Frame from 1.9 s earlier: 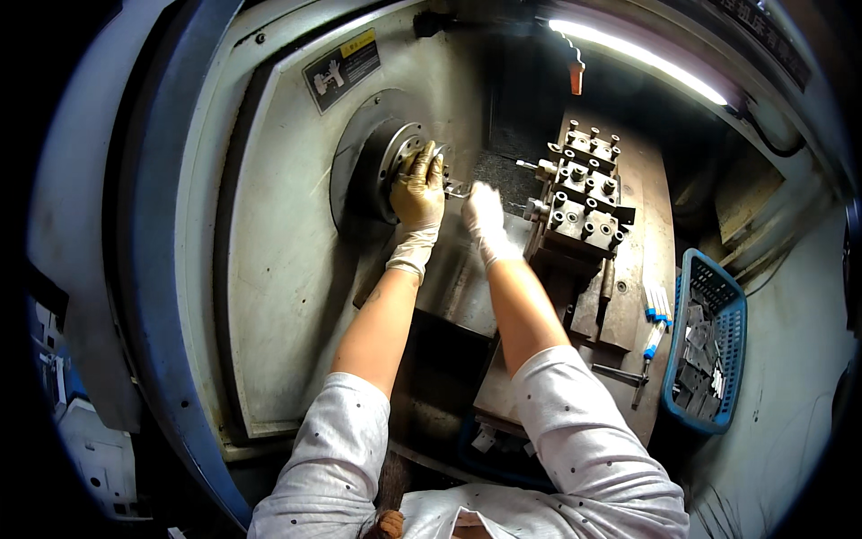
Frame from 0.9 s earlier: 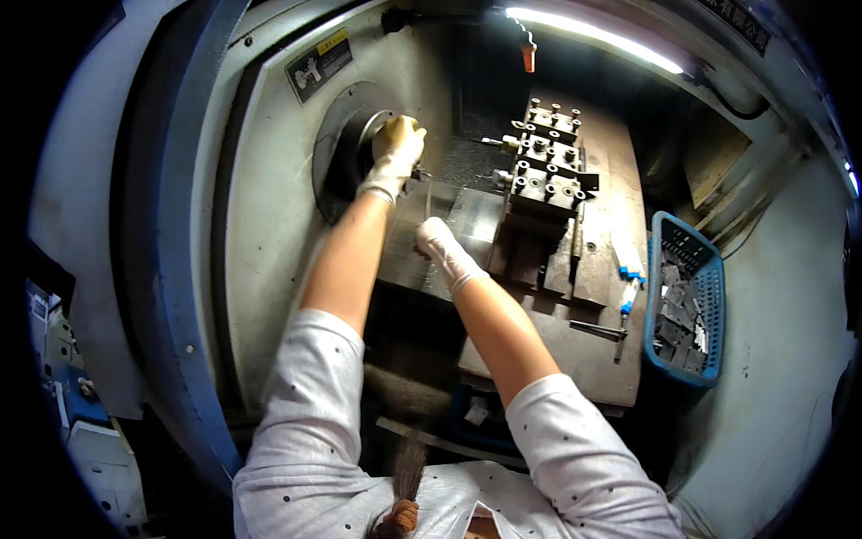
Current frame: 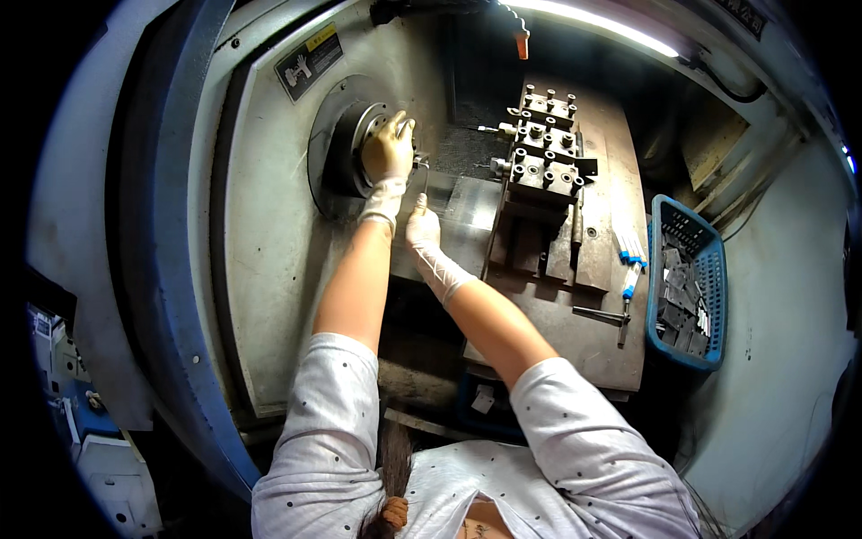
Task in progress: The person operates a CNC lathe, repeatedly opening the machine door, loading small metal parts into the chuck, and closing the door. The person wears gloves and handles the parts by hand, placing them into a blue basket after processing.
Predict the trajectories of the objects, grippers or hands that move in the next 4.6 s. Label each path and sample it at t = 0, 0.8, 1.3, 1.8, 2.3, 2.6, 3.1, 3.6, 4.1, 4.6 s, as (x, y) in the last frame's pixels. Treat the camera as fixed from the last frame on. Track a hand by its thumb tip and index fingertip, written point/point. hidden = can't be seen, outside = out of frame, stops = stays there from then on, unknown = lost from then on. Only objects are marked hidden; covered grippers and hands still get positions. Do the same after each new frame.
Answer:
metal hex key: (426, 186) (419, 182) (542, 307) (565, 317) (565, 317) (565, 317) hidden hidden hidden hidden
round lathe chuck with fixture: (379, 146) (373, 147) (374, 144) (376, 157) (378, 176) (378, 176) hidden hidden hidden hidden
left hand: (413, 124)/(404, 116) (431, 117)/(399, 115) (437, 126)/(403, 89) (233, 463)/(192, 456) (128, 331)/(78, 325) (197, 482)/(155, 477) (248, 517)/(236, 517) outside unknown
right hand: (419, 192)/(409, 216) (421, 188)/(408, 207) (567, 322)/(563, 313) (577, 398)/(574, 389) (486, 456)/(479, 452) (355, 522)/(343, 514) (249, 526)/(254, 524) (217, 503)/(222, 506) outside unknown

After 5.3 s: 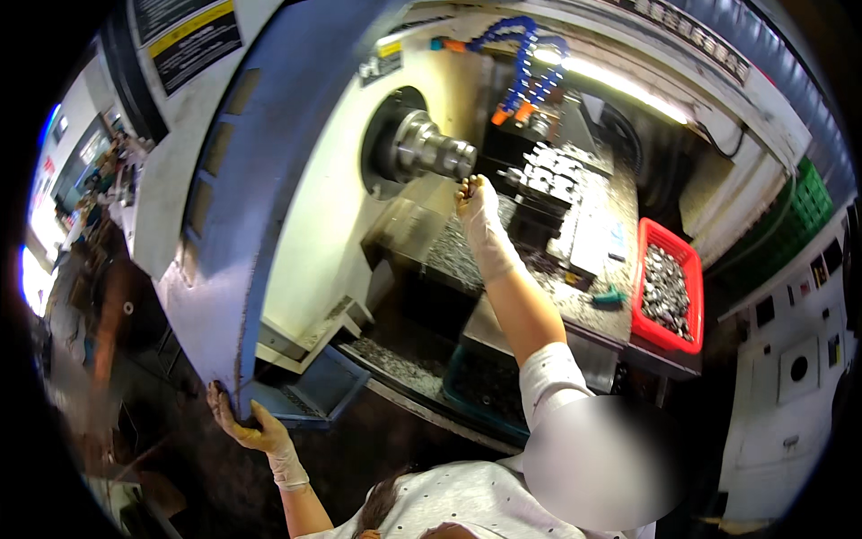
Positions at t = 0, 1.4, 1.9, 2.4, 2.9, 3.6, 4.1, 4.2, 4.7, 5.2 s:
green air blow gun with hose: hidden (486, 269) (438, 221) (447, 218) (481, 225) (565, 398) hidden hidden hidden hidden
small metal blank: hidden hidden hidden hidden hidden hidden (507, 390) (501, 390) (480, 168) (454, 157)
left hand: (240, 401)/(217, 394) (243, 388)/(214, 375) (241, 396)/(211, 383) (239, 396)/(209, 382) (236, 385)/(206, 371) (227, 394)/(195, 385) (234, 399)/(199, 388) (233, 402)/(198, 393) (245, 394)/(214, 383) (249, 406)/(224, 407)
right hand: (478, 173)/(471, 176) (489, 245)/(485, 252) (446, 199)/(443, 207) (448, 199)/(444, 210) (489, 205)/(481, 210) (560, 403)/(568, 389) (498, 387)/(497, 381) (501, 382)/(493, 382) (477, 167)/(474, 162) (442, 161)/(464, 151)

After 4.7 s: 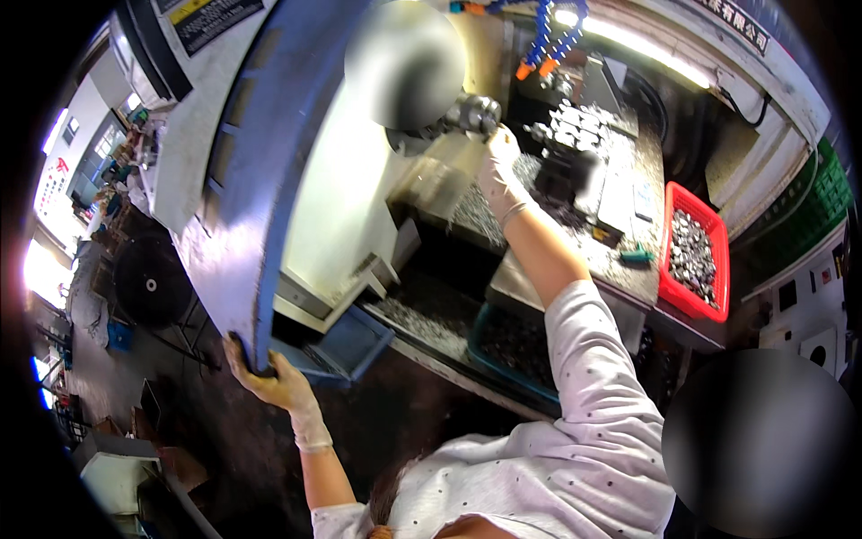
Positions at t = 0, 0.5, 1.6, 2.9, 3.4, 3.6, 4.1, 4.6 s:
small metal blank: (497, 127) (471, 118) (483, 114) (478, 126) hidden hidden hidden hidden
left hand: (261, 353)/(229, 343) (265, 366)/(239, 367) (142, 171)/(140, 144) (167, 170)/(140, 151) (594, 513)/(599, 501) (619, 519)/(623, 509) outside unknown
right hand: (494, 128)/(491, 123) (459, 124)/(481, 113) (473, 119)/(495, 116) (515, 381)/(514, 357) outside outside outside unknown

